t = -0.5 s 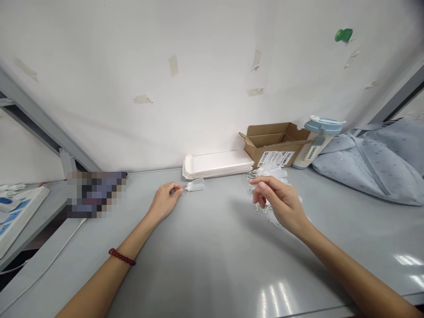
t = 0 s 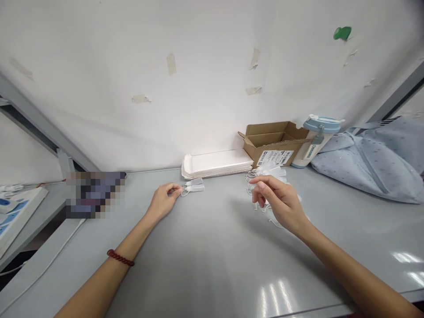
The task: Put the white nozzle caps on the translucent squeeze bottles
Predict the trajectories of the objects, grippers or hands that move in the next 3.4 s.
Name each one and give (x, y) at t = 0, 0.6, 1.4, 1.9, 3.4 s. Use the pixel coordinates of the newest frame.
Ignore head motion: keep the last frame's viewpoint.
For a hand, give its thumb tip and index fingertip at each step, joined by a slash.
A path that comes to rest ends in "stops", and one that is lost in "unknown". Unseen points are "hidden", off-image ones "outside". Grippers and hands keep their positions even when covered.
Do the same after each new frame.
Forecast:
translucent squeeze bottle with white nozzle cap: hidden hidden (271, 171) (271, 169) (230, 201)
left hand: (181, 189)/(183, 192) (181, 189)/(181, 189) (178, 189)/(180, 188) (178, 189)/(181, 189) (210, 209)/(217, 216)
right hand: (260, 183)/(251, 186) (268, 172)/(265, 174) (278, 173)/(276, 170) (279, 169)/(278, 168) (238, 200)/(237, 197)

